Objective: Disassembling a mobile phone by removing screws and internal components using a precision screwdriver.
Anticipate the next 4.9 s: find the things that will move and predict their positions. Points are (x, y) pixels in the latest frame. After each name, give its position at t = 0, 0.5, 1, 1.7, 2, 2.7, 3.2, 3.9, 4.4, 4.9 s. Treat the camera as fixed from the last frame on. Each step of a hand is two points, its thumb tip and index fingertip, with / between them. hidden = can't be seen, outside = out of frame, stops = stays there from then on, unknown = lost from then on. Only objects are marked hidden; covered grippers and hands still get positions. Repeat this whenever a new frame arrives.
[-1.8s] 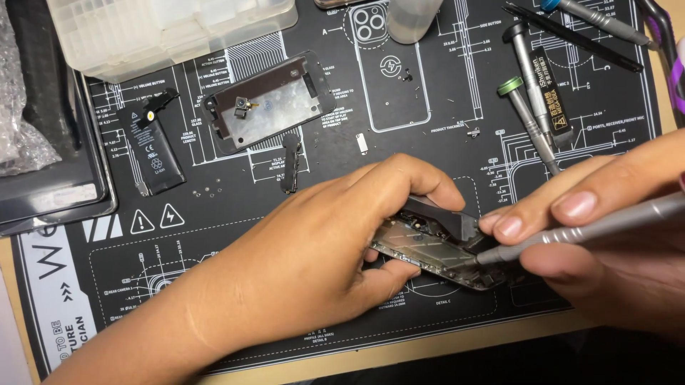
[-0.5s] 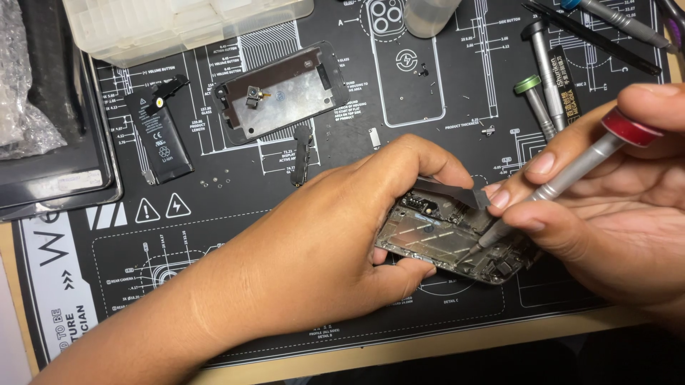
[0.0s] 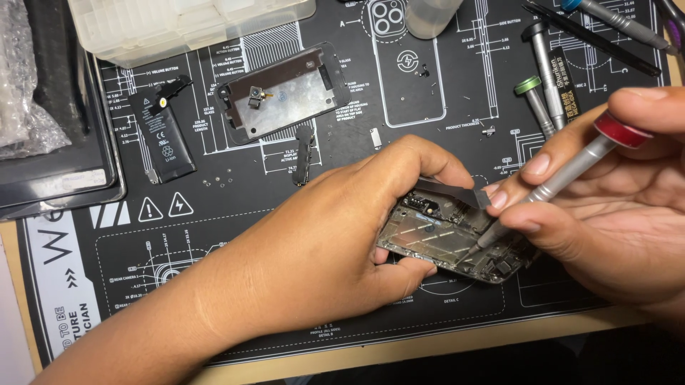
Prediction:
opened phone chassis: (452, 233) (458, 233) (463, 236) (464, 236) (470, 239) (469, 243) (468, 243) (481, 261) (477, 254) (473, 249)
silver precision screwdriver with red cap: (554, 185) (567, 180) (578, 186) (572, 187) (576, 189) (611, 224) (617, 265) (651, 311) (632, 325) (616, 317)
left hand: (413, 264)/(457, 195) (419, 264)/(464, 196) (425, 270)/(468, 197) (448, 289)/(461, 183) (453, 282)/(471, 190) (455, 262)/(481, 201) (457, 258)/(484, 206) (437, 264)/(464, 205) (433, 257)/(458, 202) (435, 253)/(457, 198)
right hand: (510, 219)/(619, 96) (521, 213)/(643, 86) (534, 232)/(661, 95) (547, 219)/(666, 77) (539, 228)/(670, 89) (548, 264)/outside (566, 296)/(576, 237) (678, 289)/(666, 281) (594, 312)/(633, 296) (683, 329)/(673, 299)

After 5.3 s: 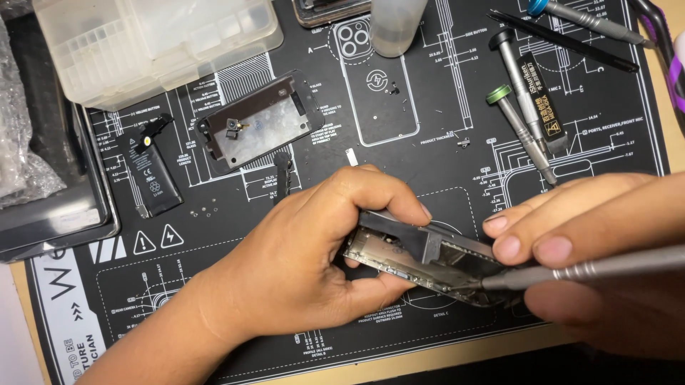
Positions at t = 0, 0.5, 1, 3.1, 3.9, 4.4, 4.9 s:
opened phone chassis: (431, 257) (428, 249) (423, 236) (424, 245) stops
silver precision screwdriver with red cap: (583, 271) (593, 266) (593, 241) (556, 261) (537, 253) (548, 252) (540, 245)
left hand: (409, 279)/(411, 210) (402, 268)/(412, 208) (396, 244)/(406, 198) (401, 251)/(412, 210) (415, 265)/(405, 208) stops
right hand: (555, 308)/(562, 258) (591, 289)/(584, 244) (596, 252)/(580, 217) (552, 276)/(561, 247) (534, 273)/(606, 233) (533, 250)/(613, 220) (496, 269)/(616, 209)

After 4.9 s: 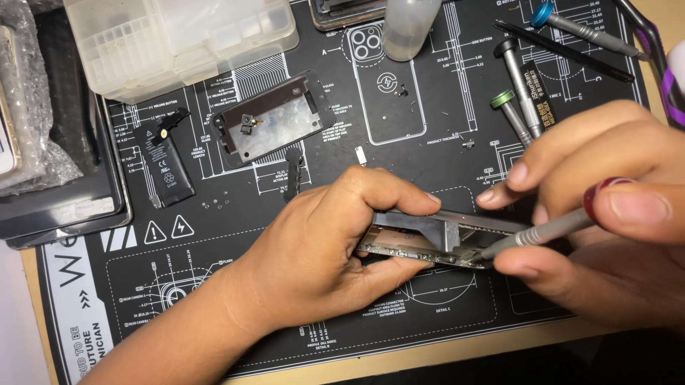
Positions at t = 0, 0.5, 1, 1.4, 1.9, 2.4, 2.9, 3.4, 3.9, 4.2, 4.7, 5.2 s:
opened phone chassis: (435, 238) (433, 236) (437, 239) (431, 231) (424, 219) (427, 213) (426, 215) (432, 219) (431, 212) (431, 210) (428, 212) (426, 211)
silver precision screwdriver with red cap: (546, 231) (555, 238) (551, 246) (563, 212) (569, 178) (564, 166) (564, 181) (548, 187) (599, 144) (594, 125) (604, 202) (596, 223)
left hand: (425, 258)/(417, 199) (421, 256)/(414, 195) (426, 262)/(415, 200) (427, 258)/(410, 192) (432, 256)/(393, 176) (434, 253)/(388, 171) (434, 252)/(395, 175) (434, 254)/(406, 181) (425, 246)/(402, 176) (428, 246)/(402, 174) (429, 243)/(395, 177) (430, 244)/(392, 173)
right hand: (502, 258)/(617, 192) (551, 245)/(618, 211) (521, 267)/(622, 227) (511, 243)/(649, 155) (518, 210)/(668, 63) (507, 203)/(581, 86) (554, 207)/(658, 85) (502, 203)/(624, 102) (565, 137)/(570, 137) (549, 131)/(553, 139) (563, 204)/(566, 189) (525, 241)/(542, 204)

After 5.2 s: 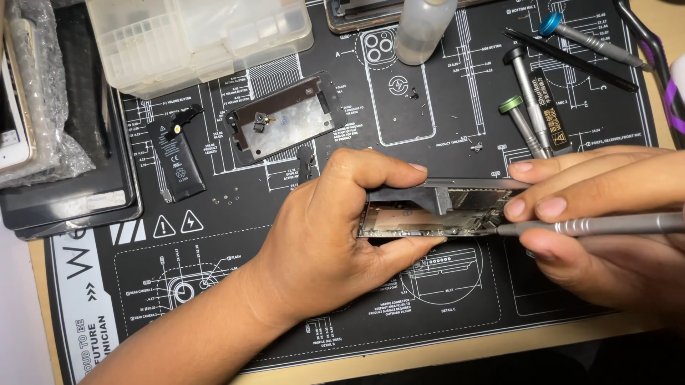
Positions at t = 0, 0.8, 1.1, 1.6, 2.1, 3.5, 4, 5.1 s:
opened phone chassis: (435, 210) (436, 210) (437, 210) (434, 209) (432, 207) (440, 212) (456, 244) (327, 116)
silver precision screwdriver with red cap: (599, 225) (580, 213) (571, 190) (563, 167) (569, 167) (607, 117) (561, 107) (605, 90)
left hand: (438, 243)/(403, 172) (436, 241)/(404, 174) (435, 239)/(404, 176) (437, 243)/(404, 172) (434, 240)/(402, 169) (437, 246)/(416, 173) (439, 264)/(461, 205) (364, 174)/(305, 58)
right hand: (530, 241)/(547, 206) (529, 231)/(533, 193) (536, 210)/(569, 115) (536, 186)/(646, 71) (546, 187)/(554, 122) (626, 94)/(604, 75) (586, 74)/(622, 13) (637, 61)/outside

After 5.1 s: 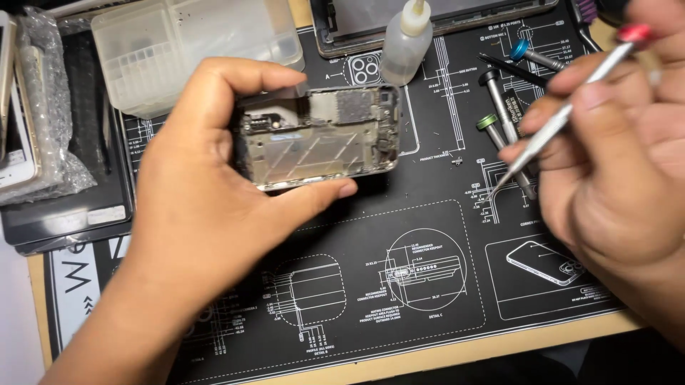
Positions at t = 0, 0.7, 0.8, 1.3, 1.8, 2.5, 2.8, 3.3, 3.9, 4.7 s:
opened phone chassis: (317, 137) (345, 207) (357, 207) (317, 168) (289, 266) (327, 281) stops
silver precision screwdriver with red cap: (565, 111) (485, 153) (506, 169) (555, 154) (524, 136) (501, 149) (494, 153) (493, 155) (494, 152) (470, 157)
left hand: (351, 188)/(296, 88) (343, 248)/(342, 174) (358, 253)/(350, 172) (324, 235)/(281, 125) (276, 313)/(290, 232) (334, 333)/(297, 277) (339, 332)/(294, 277) (150, 237)/(161, 251) (229, 199)/(226, 200) (249, 211)/(251, 211)
right hand: (588, 87)/(643, 10) (489, 162)/(472, 119) (466, 171)/(454, 135) (552, 127)/(507, 136) (560, 107)/(520, 121) (539, 114)/(499, 136) (542, 117)/(501, 136) (548, 121)/(502, 136) (543, 116)/(499, 130) (465, 148)/(478, 89)

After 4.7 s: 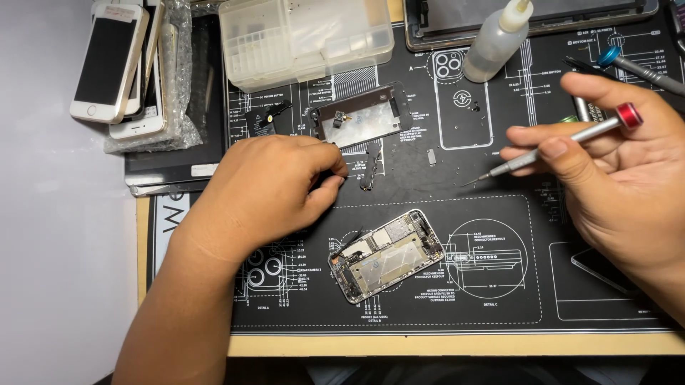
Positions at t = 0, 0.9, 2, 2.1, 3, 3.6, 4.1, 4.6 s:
silver precision screwdriver with red cap: (551, 149) (524, 175) (508, 170) (511, 172) (530, 157) (562, 131) (645, 125) (599, 139)
left hand: (331, 179)/(330, 180) (335, 189)/(326, 194) (333, 192)/(324, 197) (331, 191)/(322, 199) stops
right hand: (548, 138)/(568, 85) (523, 166)/(554, 114) (503, 180)/(503, 166) (509, 182)/(507, 163) (561, 144)/(529, 151) (599, 106)/(562, 124) outside (654, 110)/(598, 131)

